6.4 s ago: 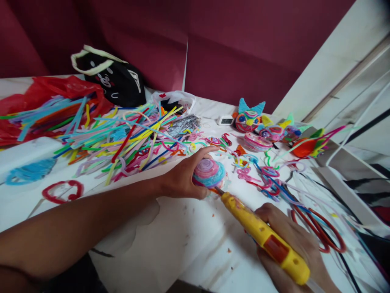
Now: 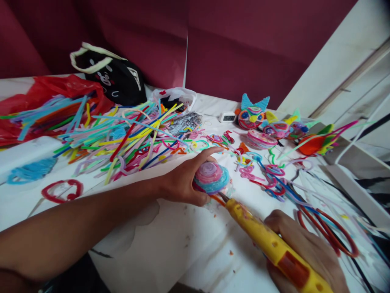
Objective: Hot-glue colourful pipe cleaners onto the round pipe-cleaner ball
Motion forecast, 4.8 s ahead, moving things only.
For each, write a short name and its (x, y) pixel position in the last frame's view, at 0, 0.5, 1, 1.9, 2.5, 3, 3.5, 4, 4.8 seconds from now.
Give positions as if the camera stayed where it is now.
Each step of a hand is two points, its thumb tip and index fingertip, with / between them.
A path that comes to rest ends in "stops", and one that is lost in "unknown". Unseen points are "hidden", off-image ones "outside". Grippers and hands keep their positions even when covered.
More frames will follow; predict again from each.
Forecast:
pink and blue pipe-cleaner ball: (211, 177) (212, 179) (209, 171) (208, 169) (210, 174) (211, 180) (212, 185) (214, 185) (217, 173)
yellow hot glue gun: (277, 249) (277, 251) (294, 233) (234, 224) stops
orange pipe cleaner: (217, 199) (216, 201) (218, 192) (219, 189) (218, 193) (219, 200) (219, 204) (220, 206) (218, 190)
left hand: (208, 202)/(223, 150) (206, 201)/(224, 152) (209, 197)/(218, 143) (209, 196)/(217, 135) (208, 198)/(223, 139) (207, 204)/(226, 145) (205, 209)/(230, 151) (209, 215)/(230, 149) (213, 201)/(217, 136)
right hand: (254, 237)/(250, 218) (265, 243)/(262, 248) (277, 229)/(275, 226) (233, 204)/(231, 200) (234, 191)/(233, 195) (230, 191)/(231, 197) (228, 196)/(237, 188) (230, 204)/(230, 177) (227, 198)/(232, 170)

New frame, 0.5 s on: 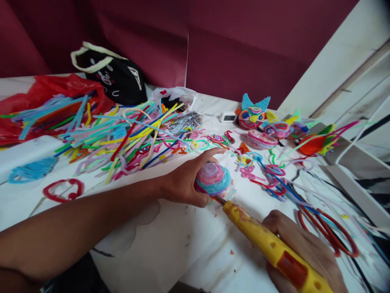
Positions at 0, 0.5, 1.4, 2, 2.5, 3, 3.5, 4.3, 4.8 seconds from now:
pink and blue pipe-cleaner ball: (213, 179) (210, 170) (209, 169) (211, 173) (212, 180) (213, 185) (216, 185) (218, 173) (217, 173)
yellow hot glue gun: (277, 251) (295, 233) (235, 223) stops
orange pipe cleaner: (217, 200) (219, 192) (220, 189) (219, 192) (220, 199) (220, 203) (222, 205) (219, 190) hidden
left hand: (207, 201)/(225, 151) (210, 197)/(219, 143) (210, 196)/(218, 135) (209, 198)/(224, 139) (208, 203)/(228, 145) (206, 208)/(231, 151) (210, 214)/(231, 149) (214, 200)/(218, 136) (222, 201)/(219, 134)
right hand: (266, 242)/(262, 248) (278, 229)/(275, 226) (234, 204)/(232, 200) (235, 190)/(234, 194) (231, 191)/(232, 196) (229, 195)/(238, 188) (231, 203)/(231, 176) (228, 197)/(233, 170) (225, 200)/(233, 172)

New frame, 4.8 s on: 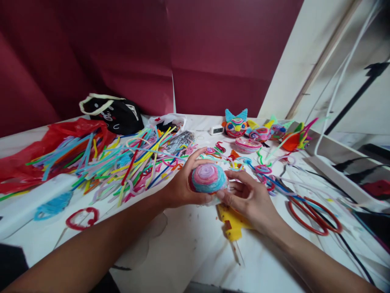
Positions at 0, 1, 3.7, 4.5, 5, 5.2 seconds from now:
pink and blue pipe-cleaner ball: (208, 180) (208, 179) (216, 49) (198, 168) stops
dark blue pipe cleaner: (280, 186) (280, 186) (280, 186) (274, 168) (278, 173) (273, 175)
left hand: (215, 201)/(205, 148) (217, 199)/(207, 152) (224, 62)/outside (206, 178)/(195, 146) stops
right hand: (217, 199)/(223, 177) (220, 190)/(221, 177) outside (275, 171)/(276, 175) (275, 171)/(276, 174) (271, 174)/(272, 179)

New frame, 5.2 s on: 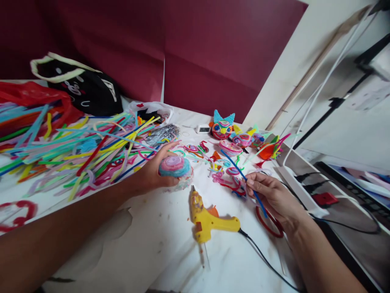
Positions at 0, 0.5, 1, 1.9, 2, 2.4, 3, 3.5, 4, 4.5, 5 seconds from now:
dark blue pipe cleaner: (247, 181) (242, 189) (245, 188) (239, 193) (239, 193) (237, 190) (196, 138) (176, 146) stops
left hand: (181, 180)/(177, 143) (180, 179)/(176, 142) (181, 181)/(177, 142) (181, 181)/(176, 142) (181, 180)/(176, 142) (179, 179)/(174, 141) (174, 178)/(173, 143) stops
right hand: (246, 180)/(246, 185) (244, 192)/(238, 179) (240, 194)/(239, 178) (242, 193)/(240, 179) (242, 193)/(240, 179) (244, 179)/(238, 182) (215, 138)/(215, 142) (209, 153)/(210, 156) (205, 137)/(205, 139) (198, 160)/(200, 159) (216, 147)/(222, 150)

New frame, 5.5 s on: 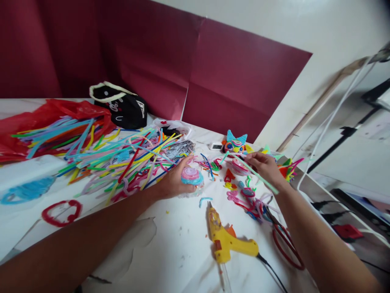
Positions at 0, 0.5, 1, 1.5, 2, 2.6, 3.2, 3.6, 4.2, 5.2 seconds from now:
pink and blue pipe-cleaner ball: (192, 177) (192, 175) (189, 170) (186, 165) (184, 162) (187, 167) (193, 189) (193, 190) stops
mint green pipe cleaner: (254, 172) (223, 209) (225, 215) (236, 197) hidden hidden hidden hidden hidden hidden
short pale pink pipe cleaner: hidden hidden hidden hidden hidden (208, 171) (204, 166) (201, 163) (237, 161) (239, 199)
right hand: (243, 159)/(246, 161) (233, 161)/(237, 166) (218, 188)/(224, 190) (218, 172)/(222, 177) (206, 183)/(205, 182) (214, 174)/(215, 173) (199, 178)/(200, 175) (200, 166)/(202, 166) (236, 160)/(239, 164) (239, 200)/(239, 206)

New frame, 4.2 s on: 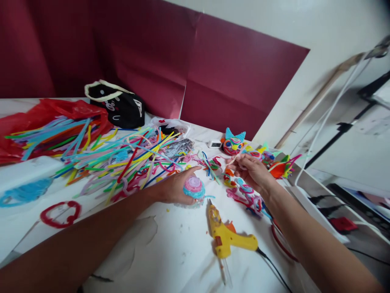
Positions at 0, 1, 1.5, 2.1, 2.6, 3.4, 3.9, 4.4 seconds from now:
pink and blue pipe-cleaner ball: (194, 188) (193, 191) (194, 191) (194, 191) (194, 192) (193, 187) (194, 180) (198, 181)
yellow hot glue gun: (226, 238) (226, 238) (226, 238) (226, 238) (226, 238) (224, 239) (227, 239) (248, 255)
short pale pink pipe cleaner: (236, 158) (238, 196) (234, 193) (233, 192) (233, 192) (233, 192) (233, 192) hidden
left hand: (194, 202)/(200, 168) (194, 207)/(201, 172) (194, 210)/(200, 178) (193, 206)/(201, 183) (192, 205)/(201, 183) (192, 203)/(199, 178) (197, 197)/(199, 170) (204, 199)/(205, 172)
right hand: (235, 157)/(238, 161) (238, 197)/(238, 202) (239, 196)/(238, 196) (239, 198)/(239, 195) (238, 236)/(230, 224) (234, 246)/(223, 226) (243, 247)/(228, 231) (250, 264)/(243, 236)

